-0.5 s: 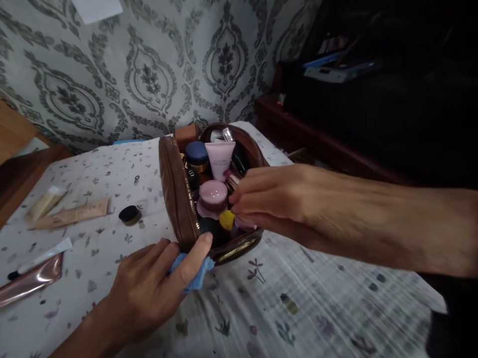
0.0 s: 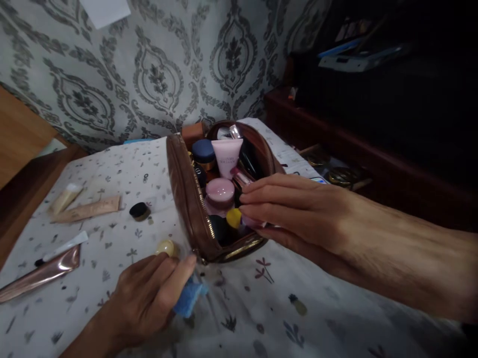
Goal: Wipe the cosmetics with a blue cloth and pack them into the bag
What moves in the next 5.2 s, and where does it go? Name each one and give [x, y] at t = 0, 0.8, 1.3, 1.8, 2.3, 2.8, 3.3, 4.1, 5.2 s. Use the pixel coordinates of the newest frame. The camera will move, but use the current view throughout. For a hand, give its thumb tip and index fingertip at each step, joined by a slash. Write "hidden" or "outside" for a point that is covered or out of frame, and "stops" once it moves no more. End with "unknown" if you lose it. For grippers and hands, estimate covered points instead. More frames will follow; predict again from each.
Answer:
blue cloth: [189, 296] [157, 272] [152, 303] [166, 284] [188, 255] [184, 257] [185, 257] [138, 240] [167, 303]
yellow round jar: [167, 250] [173, 281] [177, 301] [183, 314] [241, 314] [222, 202] [221, 212] [220, 224] [220, 224]
small black-lidded jar: [140, 211] [140, 211] [140, 211] [140, 211] [140, 211] [140, 211] [140, 211] [142, 210] [183, 278]
left hand: [176, 276]/[198, 255] [168, 262]/[171, 240] [156, 284]/[159, 270] unknown

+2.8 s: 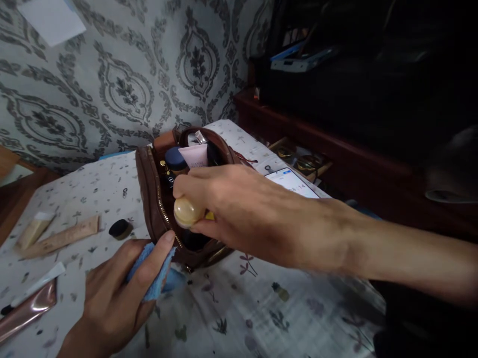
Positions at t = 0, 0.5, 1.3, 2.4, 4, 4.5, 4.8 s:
blue cloth: [155, 272] [157, 271] [115, 262] [147, 323] hidden hidden hidden
yellow round jar: [188, 210] [191, 219] [195, 230] stops
small black-lidded jar: [120, 230] [120, 230] [123, 229] [171, 292] [164, 312] [174, 317] [174, 324]
left hand: [154, 262]/[173, 234] [151, 263]/[172, 234] [107, 240]/[110, 225] [156, 306]/[164, 291] unknown
right hand: [195, 216]/[192, 215] [202, 231]/[199, 238] [185, 203]/[190, 218] outside/[163, 311] outside/[146, 330] outside/[143, 334] outside/[134, 356]

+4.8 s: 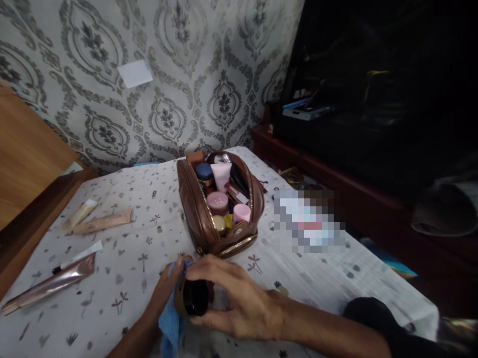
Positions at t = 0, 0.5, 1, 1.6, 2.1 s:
small black-lidded jar: [193, 296] [200, 157] hidden hidden hidden
right hand: [194, 328]/[186, 281] [197, 166]/[203, 154] [212, 183]/[205, 171] [210, 181]/[204, 167] [210, 181]/[201, 166]

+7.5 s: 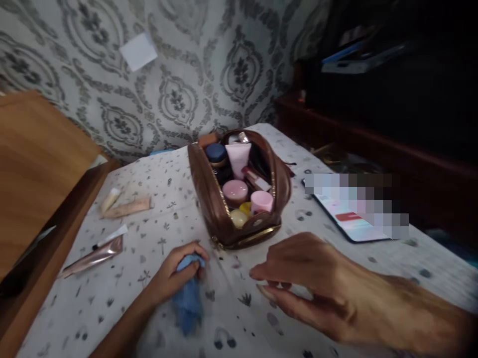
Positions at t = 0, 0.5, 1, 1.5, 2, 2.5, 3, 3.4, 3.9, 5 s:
blue cloth: [188, 295] [117, 251] [133, 259] [149, 285] [147, 274] [172, 279] [149, 272] [149, 271] [179, 263] [162, 292]
slim white tube with black cap: [111, 237] [121, 239] [130, 242] [151, 271] [143, 289] [138, 268] [151, 275] [153, 266] [172, 279] [165, 277]
left hand: [201, 261]/[204, 264] [117, 235]/[122, 224] [129, 228]/[130, 211] [139, 254]/[145, 250] [143, 253]/[148, 246] [164, 282]/[171, 269] [144, 244]/[149, 252] [143, 242]/[151, 241] [178, 268]/[183, 269] [171, 273]/[171, 277]
right hand: [263, 277]/[259, 287] [200, 288]/[200, 302] [160, 273]/[167, 248] [161, 288]/[168, 271] [156, 307]/[162, 287] [164, 288]/[173, 267] [165, 289]/[173, 267] [169, 278]/[180, 258] [166, 287]/[181, 271] [173, 274]/[176, 260]

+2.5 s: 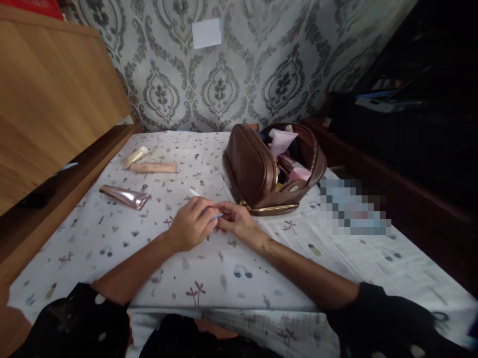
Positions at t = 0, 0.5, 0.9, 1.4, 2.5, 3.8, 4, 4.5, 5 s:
blue cloth: [217, 216] [186, 213] [185, 212] [218, 210] [203, 226] [274, 207] [275, 193] [260, 197] hidden
slim white tube with black cap: [198, 196] [203, 206] [205, 201] [222, 213] [221, 207] [422, 179] [462, 136] [393, 115] [337, 111]
left hand: [211, 215]/[216, 209] [189, 188]/[188, 198] [188, 187]/[191, 190] [219, 212]/[217, 217] [214, 213]/[208, 219] [274, 196]/[280, 180] [266, 185]/[284, 168] [252, 185]/[274, 169] [254, 185]/[276, 169]
right hand: [210, 221]/[211, 212] [213, 220]/[212, 212] [216, 214]/[218, 207] [212, 219]/[220, 215] [226, 208]/[225, 201] [402, 194]/[414, 180] [434, 154]/[454, 144] [410, 81]/[392, 93] [321, 67]/[319, 82]

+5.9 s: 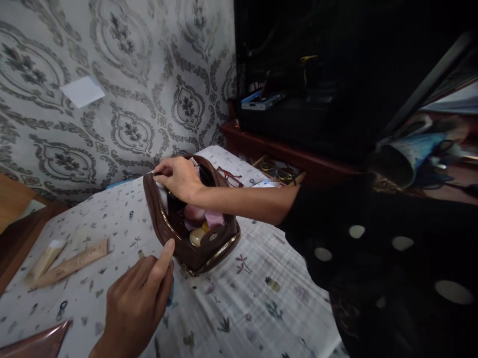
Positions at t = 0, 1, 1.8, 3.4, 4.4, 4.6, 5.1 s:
blue cloth: hidden [170, 283] [159, 273] [43, 292] [99, 348] [102, 328] [105, 324]
pale yellow tube with white cap: [46, 261] [46, 261] [46, 261] [34, 257] [131, 330] [134, 330] [147, 319]
left hand: [169, 264]/[174, 239] [171, 265]/[173, 237] [163, 273]/[158, 244] [60, 257]/[44, 269] [97, 297]/[113, 288] [77, 289]/[100, 282] [102, 317]/[105, 276]

